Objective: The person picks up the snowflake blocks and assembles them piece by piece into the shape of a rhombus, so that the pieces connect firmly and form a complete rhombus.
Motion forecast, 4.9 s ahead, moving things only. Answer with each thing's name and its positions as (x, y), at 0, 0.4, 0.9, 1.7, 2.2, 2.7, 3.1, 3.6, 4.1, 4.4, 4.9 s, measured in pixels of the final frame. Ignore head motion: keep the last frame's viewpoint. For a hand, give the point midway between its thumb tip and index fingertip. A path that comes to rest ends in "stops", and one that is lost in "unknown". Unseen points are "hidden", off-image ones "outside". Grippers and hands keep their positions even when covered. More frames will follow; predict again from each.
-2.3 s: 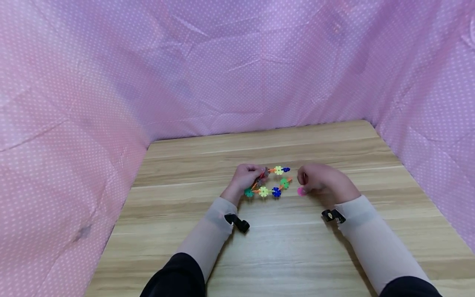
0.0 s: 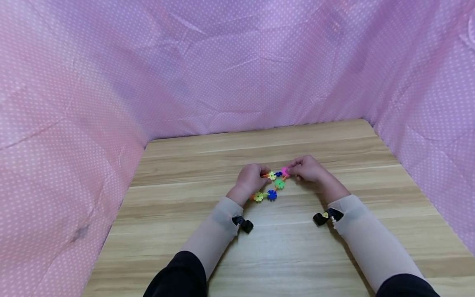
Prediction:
pink snowflake block: (285, 172) (283, 172) (281, 172) (280, 170) (277, 168) (274, 169) (273, 171) (273, 173) (270, 173) stops
multicolored snowflake block assembly: (269, 186) (267, 187) (267, 187) (269, 188) (273, 194) (276, 196) (276, 198) stops
right hand: (286, 172) (284, 172) (283, 171) (282, 169) (281, 179) (278, 181) (276, 183) stops

